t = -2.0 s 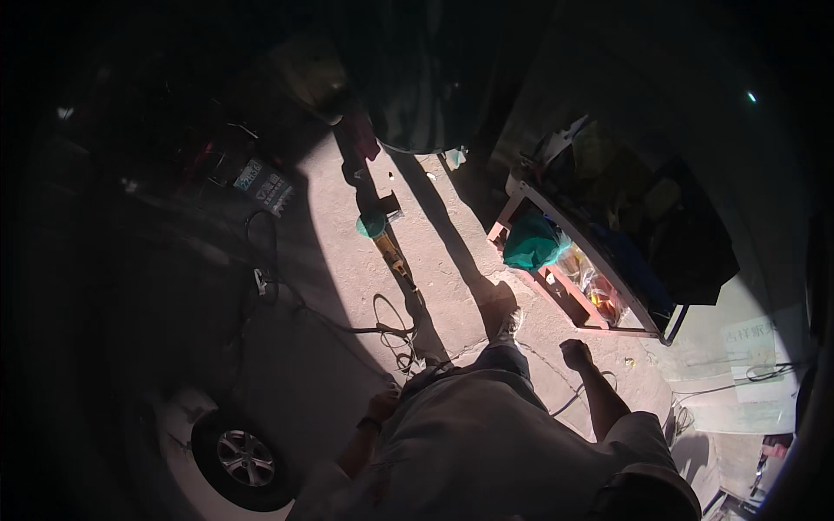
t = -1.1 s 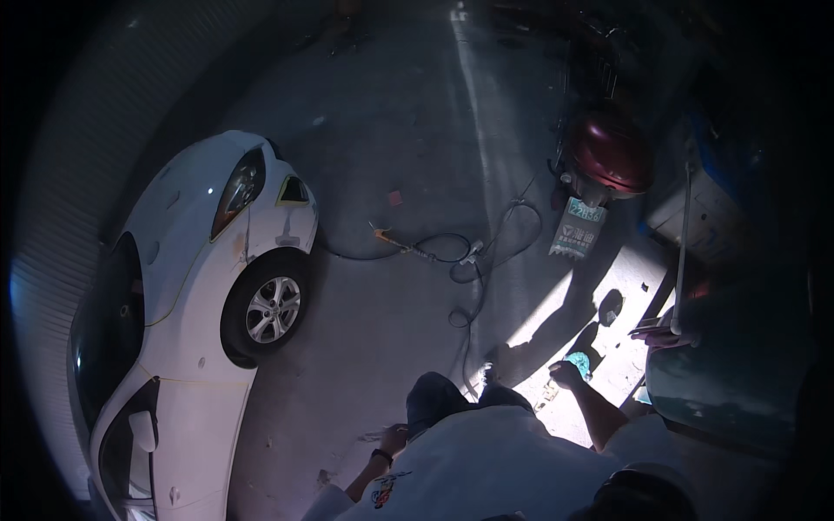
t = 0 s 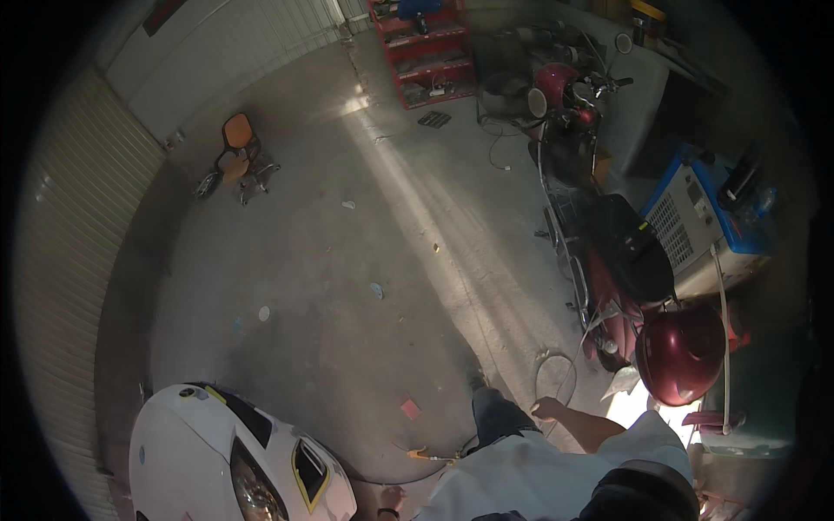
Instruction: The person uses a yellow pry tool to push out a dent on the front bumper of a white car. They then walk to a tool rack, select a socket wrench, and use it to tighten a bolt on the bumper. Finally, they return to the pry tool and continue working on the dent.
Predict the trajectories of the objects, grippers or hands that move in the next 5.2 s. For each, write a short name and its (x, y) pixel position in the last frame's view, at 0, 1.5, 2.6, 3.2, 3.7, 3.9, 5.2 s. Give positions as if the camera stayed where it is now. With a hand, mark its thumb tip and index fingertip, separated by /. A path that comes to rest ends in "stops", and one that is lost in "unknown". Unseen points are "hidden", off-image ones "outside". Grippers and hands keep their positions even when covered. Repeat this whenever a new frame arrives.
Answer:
black and yellow socket driver: hidden hidden hidden hidden (405, 64) (409, 93) (404, 102)
ratchet wrench with red and black handle: hidden hidden (408, 28) (408, 28) hidden hidden (416, 100)
left hand: (401, 484)/(400, 486) (378, 169)/(379, 170) (398, 63)/(398, 61) (400, 42)/(396, 43) (403, 64)/(401, 67) (406, 94)/(403, 97) (441, 131)/(442, 131)
right hand: (531, 418)/(531, 414) (479, 112)/(482, 116) (425, 85)/(425, 88) (397, 67)/(400, 69) (399, 60)/(405, 64) (409, 91)/(409, 96) (402, 97)/(403, 101)

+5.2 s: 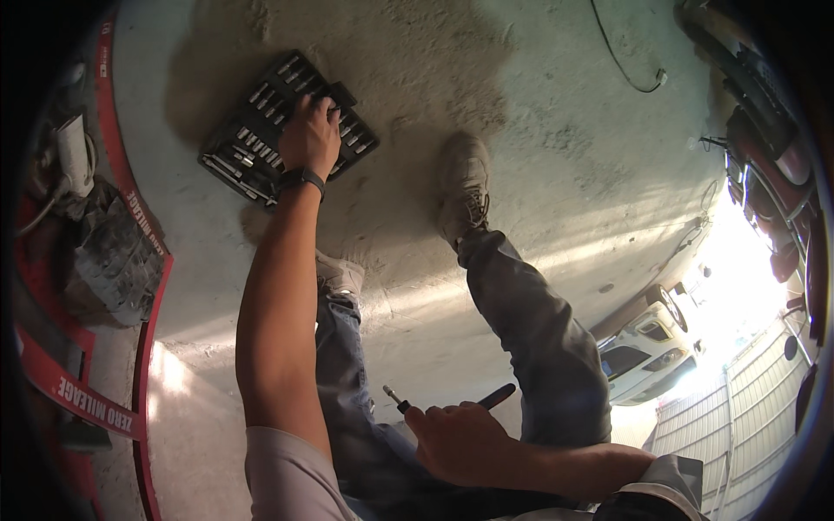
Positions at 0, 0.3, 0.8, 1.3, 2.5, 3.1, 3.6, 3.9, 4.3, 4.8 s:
black and yellow socket driver: (405, 408) (403, 407) (414, 383) outside (730, 430) (720, 402) (707, 383) (699, 365) (691, 353) (686, 339)
ratchet wrench with red and black handle: (482, 404) (483, 403) hidden hidden hidden hidden hidden (701, 367) (695, 355) hidden
chrome flat bit socket: hidden (327, 110) (295, 258) hidden (739, 414) (727, 392) (710, 370) (702, 361) (693, 349) (683, 336)
left hand: (337, 113)/(329, 107) (335, 109)/(328, 108) (272, 249)/(288, 225) unknown
right hand: (423, 445)/(420, 420) (420, 446)/(417, 418) (436, 413)/(434, 377) outside (726, 439)/(725, 432) (717, 405)/(715, 398) (705, 386)/(705, 381) (697, 368)/(698, 366) (690, 356)/(691, 356) (685, 342)/(687, 339)

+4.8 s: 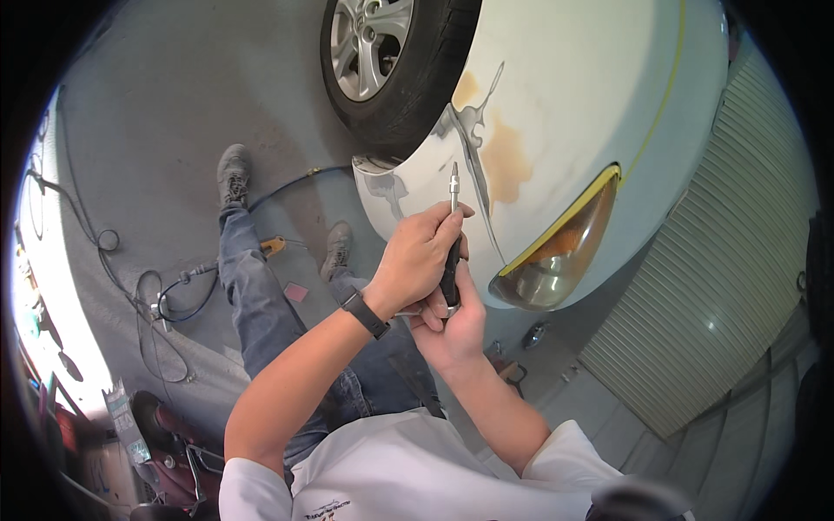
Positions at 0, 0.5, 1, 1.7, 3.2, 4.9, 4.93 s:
black and yellow socket driver: (451, 250) (466, 232) (463, 223) (461, 213) (472, 242) (466, 211) (464, 210)
ratchet wrench with red and black handle: hidden hidden hidden hidden (407, 302) (398, 282) (395, 281)
chrome flat bit socket: (455, 181) (471, 164) (464, 153) (465, 148) (476, 179) (467, 156) (466, 155)
left hand: (460, 213)/(470, 221) (474, 192)/(482, 207) (469, 180)/(478, 198) (466, 179)/(473, 180) (416, 117)/(426, 110) (442, 135)/(451, 119) (441, 136)/(450, 120)
right hand: (465, 263)/(445, 264) (481, 244)/(455, 249) (478, 240)/(451, 255) (473, 225)/(436, 233) (488, 265)/(446, 267) (484, 238)/(442, 223) (483, 236)/(441, 221)

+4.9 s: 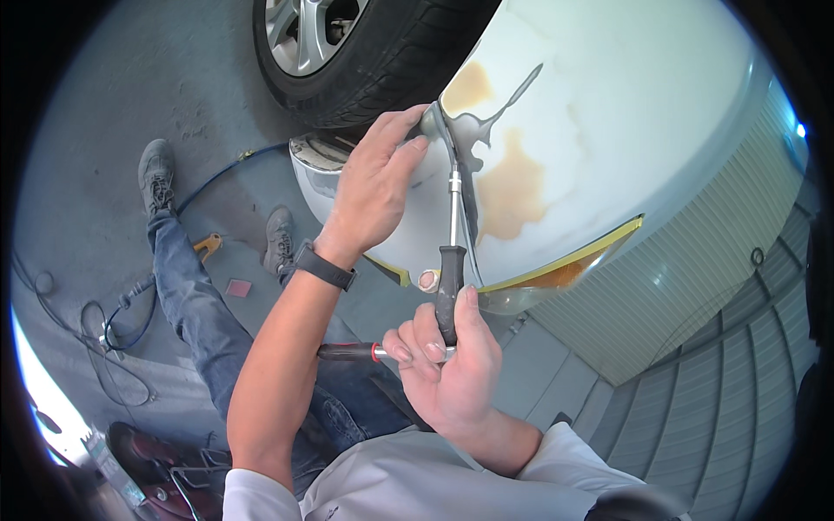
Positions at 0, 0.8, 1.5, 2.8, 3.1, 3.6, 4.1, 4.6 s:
black and yellow socket driver: (452, 254) (459, 248) (461, 246) (458, 231) (440, 187) (476, 303) (462, 312) (459, 313)
ratchet wrench with red and black handle: (375, 352) (388, 349) (398, 346) (397, 337) (374, 290) (393, 369) (390, 386) (386, 390)
chrome flat bit socket: (455, 178) (454, 171) (455, 170) (450, 155) (440, 108) (488, 205) (465, 219) (460, 219)
left hand: (418, 143)/(427, 116) (428, 149)/(428, 115) (457, 196)/(424, 110) (464, 183)/(417, 122) (441, 165)/(416, 121) (447, 172)/(413, 118) (416, 78)/(408, 95) (454, 144)/(432, 110)
right hand: (474, 285)/(424, 271) (484, 281)/(434, 275) (485, 273)/(440, 270) (486, 259)/(430, 251) (465, 229)/(410, 223) (500, 338)/(440, 328) (490, 342)/(433, 339) (488, 345)/(427, 342)

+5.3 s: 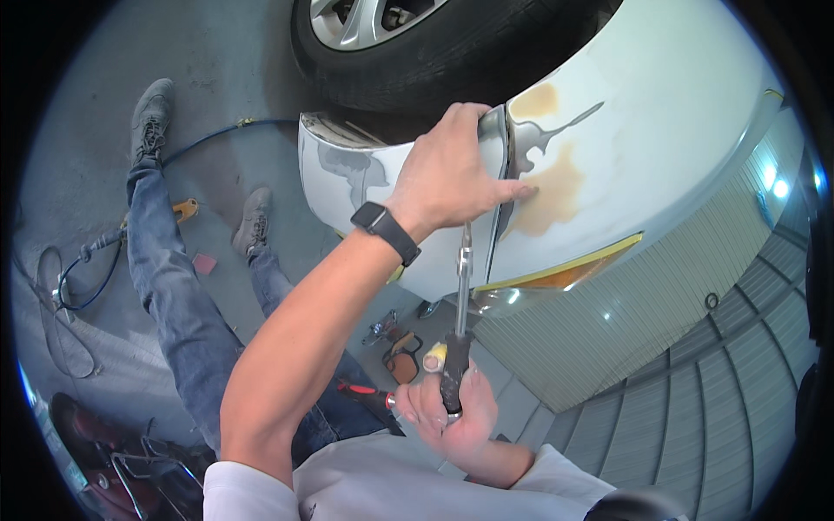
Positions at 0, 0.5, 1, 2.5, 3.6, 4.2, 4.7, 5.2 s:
black and yellow socket driver: (457, 340) (449, 333) (405, 363) (451, 434) (411, 447) (365, 456) (326, 468) (314, 471)
ratchet wrench with red and black handle: (386, 400) (385, 387) (348, 392) hidden hidden hidden hidden hidden
chrome flat bit socket: (465, 251) (450, 254) (408, 302) (474, 368) (427, 425) (369, 450) (374, 426) (315, 449)
left hand: (528, 193)/(480, 113) (522, 195)/(480, 119) (522, 201)/(481, 129) (383, 332)/(375, 323) (434, 422)/(423, 420) (369, 447)/(366, 447) (376, 427)/(372, 426) (318, 450)/(313, 447)
right hand: (485, 369)/(425, 362) (476, 361)/(417, 360) (428, 389)/(373, 390) (461, 462)/(432, 439) (409, 456)/(405, 449) (367, 463)/(362, 457) (329, 471)/(324, 469) (317, 473)/(313, 469)

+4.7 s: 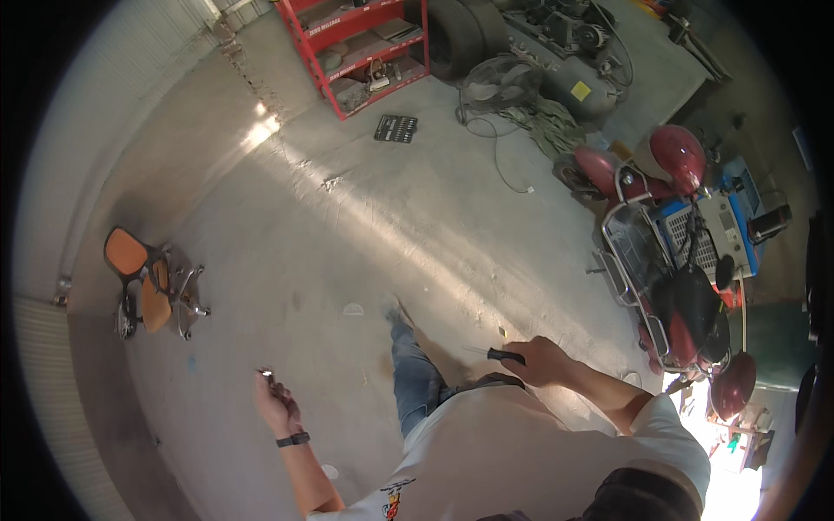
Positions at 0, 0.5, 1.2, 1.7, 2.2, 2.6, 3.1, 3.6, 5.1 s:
black and yellow socket driver: (493, 353) (408, 143) (405, 106) (399, 129) (395, 125) (393, 126) stops
chrome flat bit socket: (266, 374) (346, 152) (391, 126) (407, 139) hidden hidden hidden hidden hidden
left hand: (262, 373)/(270, 369) (340, 147)/(346, 152) (391, 126)/(389, 126) (407, 138)/(407, 138) (404, 144)/(408, 139) (392, 145)/(394, 143) (386, 138)/(389, 135) (388, 138)/(390, 136) (389, 139)/(383, 142)
right hand: (502, 363)/(506, 360) (411, 145)/(413, 153) (404, 105)/(399, 111) (399, 124)/(393, 131) (396, 120)/(390, 128) (394, 122)/(387, 128) stops

